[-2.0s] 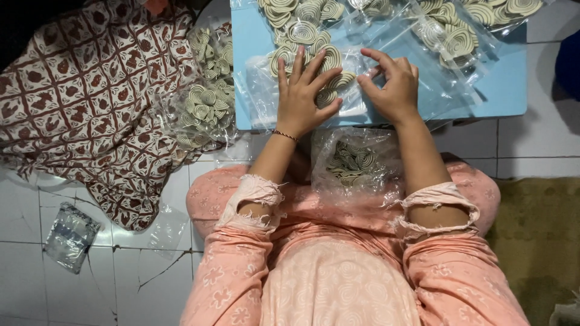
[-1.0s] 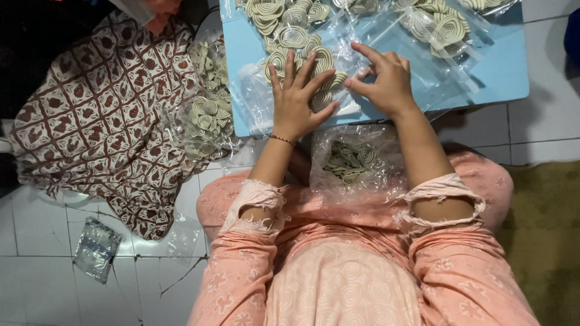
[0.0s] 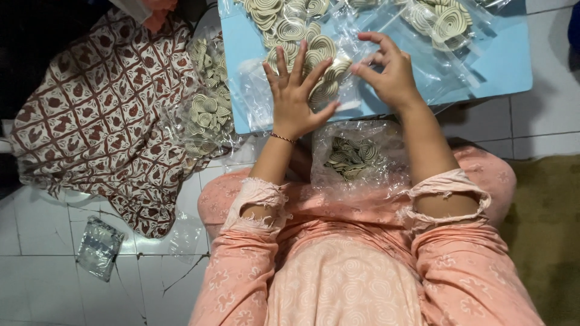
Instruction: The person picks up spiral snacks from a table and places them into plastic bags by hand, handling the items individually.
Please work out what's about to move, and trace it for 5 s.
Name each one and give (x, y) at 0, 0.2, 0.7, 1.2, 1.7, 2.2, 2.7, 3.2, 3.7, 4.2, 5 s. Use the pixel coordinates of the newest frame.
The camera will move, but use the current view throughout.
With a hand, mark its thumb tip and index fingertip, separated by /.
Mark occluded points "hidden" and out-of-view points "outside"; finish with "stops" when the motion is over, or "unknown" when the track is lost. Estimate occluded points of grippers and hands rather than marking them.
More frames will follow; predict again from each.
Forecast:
clear bag filled with spiral snacks: (314, 69) (317, 70) (296, 72) (281, 67) (278, 36) (293, 33) (306, 43) (316, 49) (312, 43) (255, 50) (194, 117)
left hand: (342, 101)/(329, 59) (348, 123)/(330, 62) (324, 97)/(266, 48) (318, 94)/(242, 47) (289, 70)/(260, 43) (305, 78)/(304, 73) (307, 79)/(310, 79) (304, 83)/(315, 91) (294, 75)/(304, 67) (212, 73)/(213, 76) (247, 108)/(197, 101)
right hand: (351, 67)/(359, 38) (363, 56)/(367, 38) (338, 76)/(346, 44) (330, 77)/(332, 64) (331, 43)/(337, 44) (327, 66)/(332, 66) (328, 83)/(329, 78) (329, 87)/(330, 82) (318, 104)/(325, 77) (316, 101)/(325, 79) (328, 79)/(331, 74)

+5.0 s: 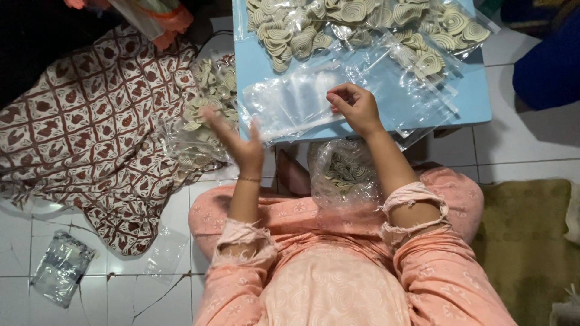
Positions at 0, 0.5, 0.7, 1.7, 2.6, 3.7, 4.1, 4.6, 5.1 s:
empty clear plastic bag: (292, 100) (308, 101) (310, 98) (301, 99) (300, 98) (298, 96) (295, 97) (291, 95) (290, 96)
left hand: (252, 117)/(208, 106) (312, 114)/(280, 74) (308, 111)/(271, 78) (258, 80)/(260, 72) (250, 86)/(245, 68) (324, 114)/(312, 86) (328, 117)/(317, 98) (330, 90)/(322, 90) (327, 92)/(326, 94)
right hand: (328, 96)/(330, 93) (335, 92)/(335, 97) (366, 78)/(346, 97) (368, 74)/(347, 83) (349, 81)/(346, 86) (344, 82)/(342, 72) (341, 88)/(340, 70) (337, 91)/(333, 79) (330, 101)/(328, 87)

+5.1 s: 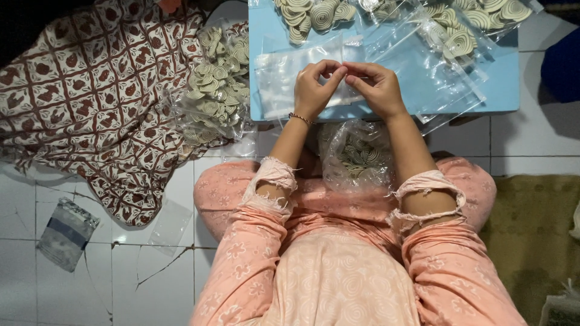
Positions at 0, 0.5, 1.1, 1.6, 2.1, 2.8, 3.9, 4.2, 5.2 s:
left hand: (344, 70)/(342, 72) (343, 74)/(342, 77) (345, 79)/(346, 79) (345, 74)/(337, 84) (342, 76)/(334, 86) (343, 72)/(341, 73) (332, 64)/(339, 49) (329, 71)/(339, 53) (266, 57)/(262, 56)
right hand: (346, 79)/(345, 64) (351, 73)/(362, 64) (346, 74)/(346, 67) (348, 73)/(355, 83) (346, 76)/(352, 65) (349, 73)/(344, 64) (335, 84)/(341, 72) (331, 91)/(339, 73) (332, 89)/(346, 58)

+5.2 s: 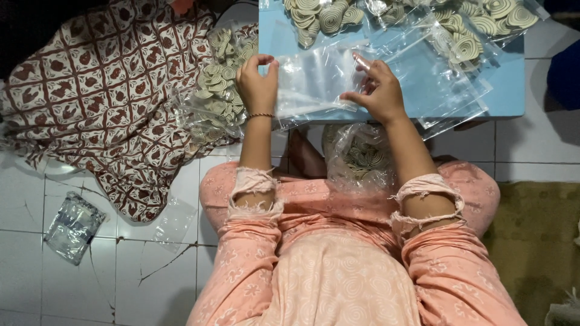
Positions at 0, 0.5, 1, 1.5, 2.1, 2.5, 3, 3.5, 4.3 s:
empty clear plastic bag: (319, 74) (326, 75) (329, 76) (329, 76) (328, 76) (327, 74) (328, 74) (339, 71) (332, 77)
left hand: (276, 63)/(273, 62) (359, 98)/(353, 88) (365, 96)/(353, 82) (367, 95)/(352, 76) (356, 92)/(357, 78) (346, 92)/(349, 89) (351, 84)/(356, 78) (322, 67)/(322, 66) (293, 62)/(285, 59)
right hand: (341, 95)/(356, 65) (361, 82)/(359, 69) (369, 85)/(361, 69) (372, 83)/(361, 72) (363, 82)/(362, 75) (362, 79)/(362, 78) (360, 76)/(361, 76) (384, 65)/(370, 67) (368, 72)/(369, 68)

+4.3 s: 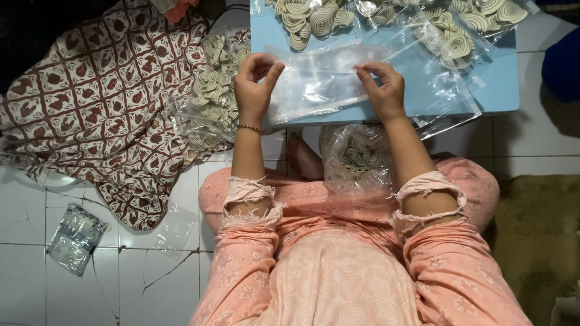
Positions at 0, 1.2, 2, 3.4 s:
empty clear plastic bag: (322, 78) (309, 77) (313, 78) (305, 80)
left hand: (282, 64)/(275, 62) (262, 75)/(264, 75) (276, 70)/(272, 54) (255, 66)/(250, 56)
right hand: (358, 71)/(359, 67) (342, 83)/(341, 65) (345, 76)/(344, 77) (337, 93)/(339, 90)

